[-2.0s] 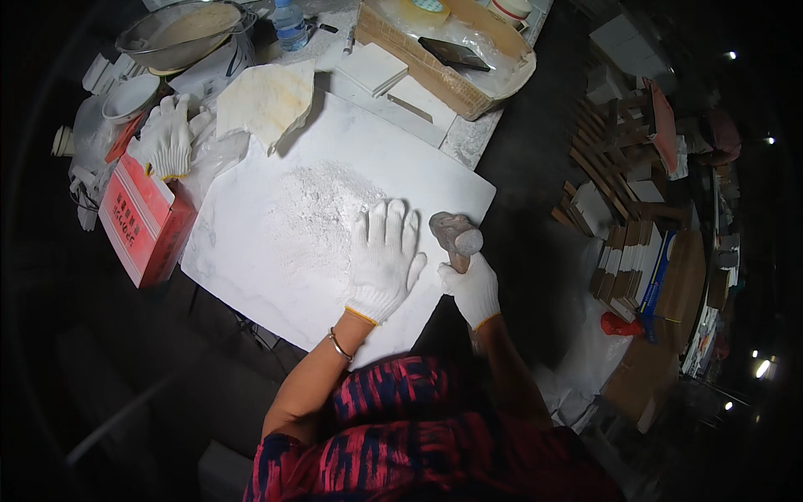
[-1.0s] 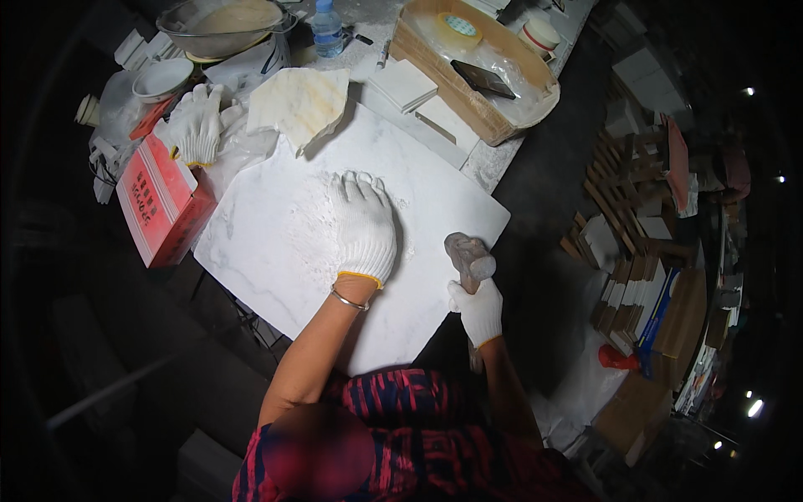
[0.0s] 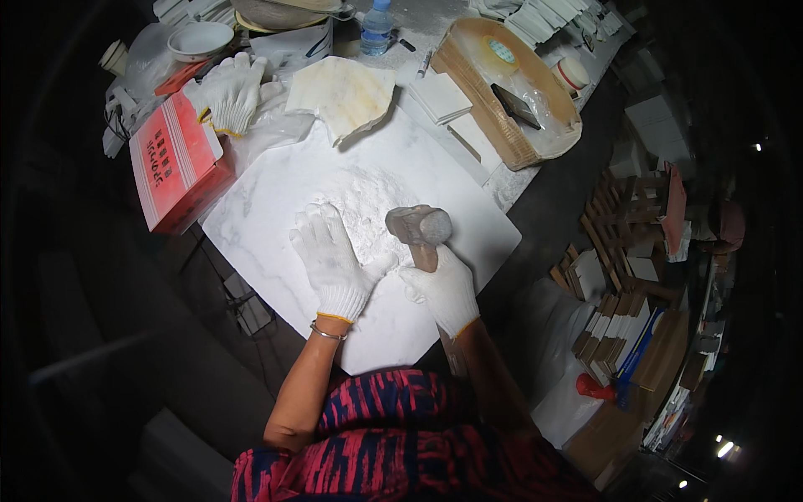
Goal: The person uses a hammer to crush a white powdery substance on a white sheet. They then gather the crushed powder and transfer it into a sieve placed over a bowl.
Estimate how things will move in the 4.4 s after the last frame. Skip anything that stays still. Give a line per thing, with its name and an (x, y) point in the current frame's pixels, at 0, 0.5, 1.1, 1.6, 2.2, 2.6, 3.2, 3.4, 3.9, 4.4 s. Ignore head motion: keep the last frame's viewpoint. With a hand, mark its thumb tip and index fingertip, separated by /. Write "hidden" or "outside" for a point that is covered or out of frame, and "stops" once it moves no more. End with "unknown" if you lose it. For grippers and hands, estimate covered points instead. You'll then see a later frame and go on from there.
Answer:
steel hammer with wooden handle: (418, 227) (391, 215) (400, 213) (395, 215) (390, 211) (395, 225) (392, 222) (391, 212) stops
pile of white powder: (364, 216) (331, 206) stops
right hand: (404, 270)/(413, 261) (386, 263)/(400, 251) (395, 260)/(408, 255) (391, 254)/(400, 249) (386, 252)/(389, 257) (394, 260)/(404, 251) (391, 256)/(407, 248) (384, 257)/(398, 258) (388, 262)/(394, 245) (392, 266)/(393, 254)

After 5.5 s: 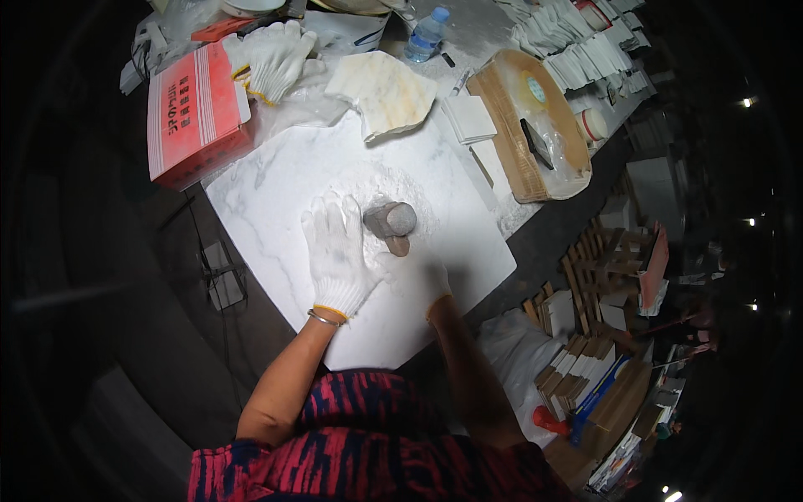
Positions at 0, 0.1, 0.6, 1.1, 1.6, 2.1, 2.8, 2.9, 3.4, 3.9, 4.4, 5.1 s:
steel hammer with wooden handle: (390, 222) (393, 218) (392, 223) (393, 225) (414, 227) (427, 221) (389, 229) (392, 224) (387, 225) (411, 221) (436, 212) (399, 223)
right hand: (382, 260)/(393, 257) (382, 262)/(395, 252) (383, 267)/(394, 258) (391, 259)/(407, 255) (395, 261)/(407, 249) (399, 257)/(410, 256) (391, 263)/(405, 260) (382, 265)/(394, 267) (385, 262)/(401, 257) (390, 254)/(399, 250) (399, 248)/(402, 246) (390, 263)/(403, 251)

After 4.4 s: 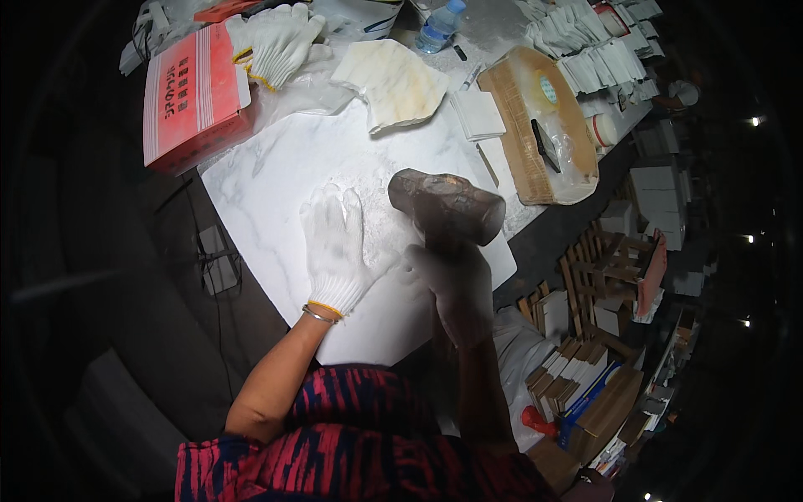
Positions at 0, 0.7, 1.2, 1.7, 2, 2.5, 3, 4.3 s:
steel hammer with wooden handle: (447, 211) (406, 219) (436, 212) (430, 216) (398, 222) (397, 220) (413, 212) (397, 217)
right hand: (406, 246)/(408, 243) (394, 259)/(408, 247) (402, 247)/(411, 242) (403, 253)/(410, 243) (387, 261)/(398, 255) (386, 258)/(401, 251) (392, 249)/(407, 243) (390, 262)/(398, 246)

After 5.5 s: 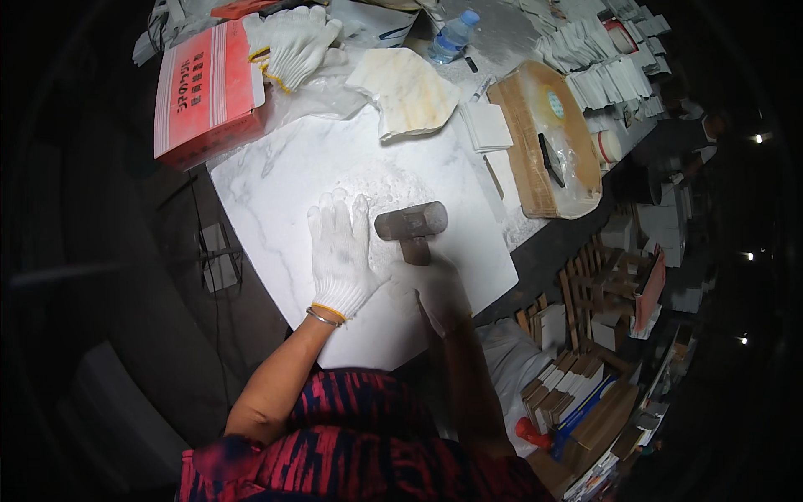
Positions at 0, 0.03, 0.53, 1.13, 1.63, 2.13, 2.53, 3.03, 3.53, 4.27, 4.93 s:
steel hammer with wooden handle: (412, 223) (414, 222) (402, 227) (406, 224) (396, 222) (390, 226) (430, 219) (392, 206) (369, 227) (393, 233) (391, 232)
left hand: (387, 256)/(357, 198) (386, 256)/(357, 199) (389, 254)/(357, 196) (384, 257)/(355, 197) (382, 256)/(356, 195) (384, 253)/(359, 194) (384, 258)/(351, 195) (353, 251)/(340, 198) (360, 252)/(350, 198) (375, 269)/(354, 195) (371, 263)/(357, 198)
right hand: (391, 264)/(397, 265) (394, 265)/(399, 266) (391, 270)/(397, 262) (394, 265)/(398, 264) (389, 263)/(398, 260) (386, 256)/(404, 258) (407, 256)/(416, 261) (382, 249)/(398, 247) (369, 250)/(380, 256) (385, 265)/(392, 254) (378, 256)/(391, 260)

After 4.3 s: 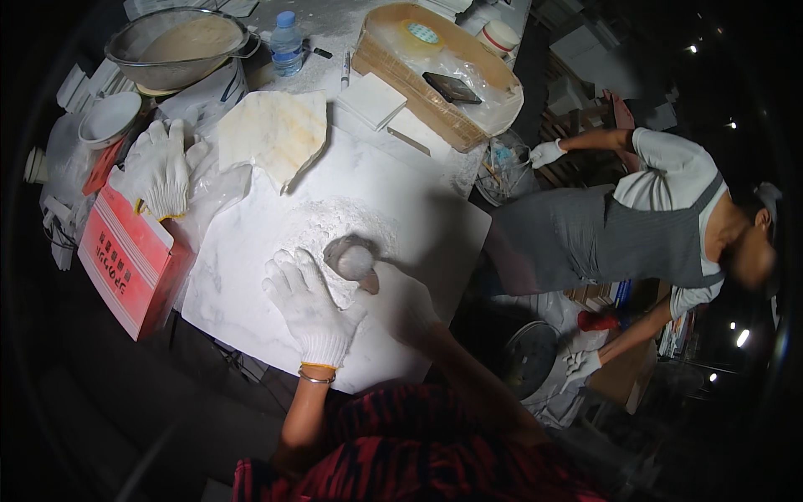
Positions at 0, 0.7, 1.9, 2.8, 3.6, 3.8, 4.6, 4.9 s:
steel hammer with wooden handle: (351, 260) (350, 258) (353, 255) (369, 248) (356, 254) (362, 246) (381, 243) (353, 242)
right hand: (363, 292)/(364, 276) (353, 288)/(367, 280) (359, 287)/(371, 280) (363, 293)/(374, 273) (370, 289)/(376, 279) (363, 288)/(370, 284) (365, 290)/(381, 283) (370, 294)/(369, 284)

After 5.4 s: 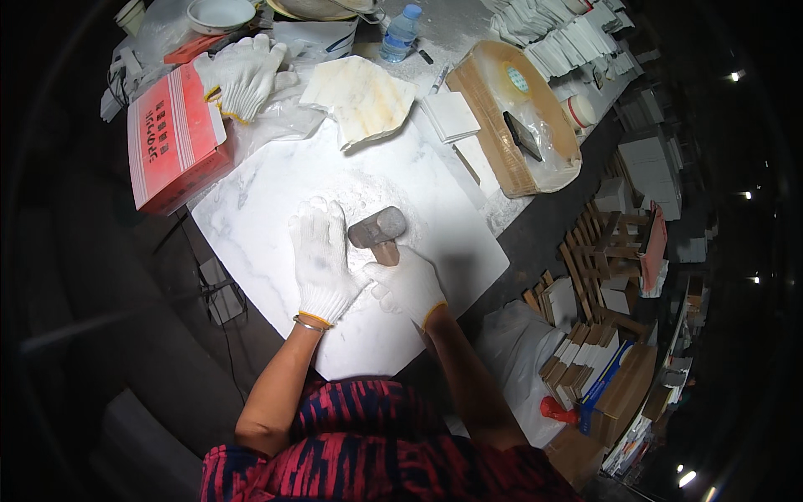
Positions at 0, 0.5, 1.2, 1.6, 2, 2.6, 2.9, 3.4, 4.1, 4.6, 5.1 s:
steel hammer with wooden handle: (378, 230) (389, 190) (377, 225) (401, 220) (400, 210) (408, 195) (387, 225) (406, 213) (373, 226) (373, 226) (403, 219)
left hand: (386, 266)/(334, 205) (375, 257)/(335, 204) (371, 258)/(333, 203) (375, 262)/(335, 208) (371, 259)/(333, 205) (357, 244)/(343, 209) (375, 271)/(369, 249) (368, 256)/(337, 206) (373, 257)/(331, 202) stops
right hand: (371, 276)/(378, 266) (376, 226)/(379, 224) (374, 261)/(381, 261) (375, 258)/(391, 254) (381, 254)/(385, 263) (390, 241)/(398, 234) (378, 256)/(387, 249) (390, 255)/(395, 255) (366, 262)/(379, 262) (372, 262)/(386, 255) (380, 257)/(391, 254)

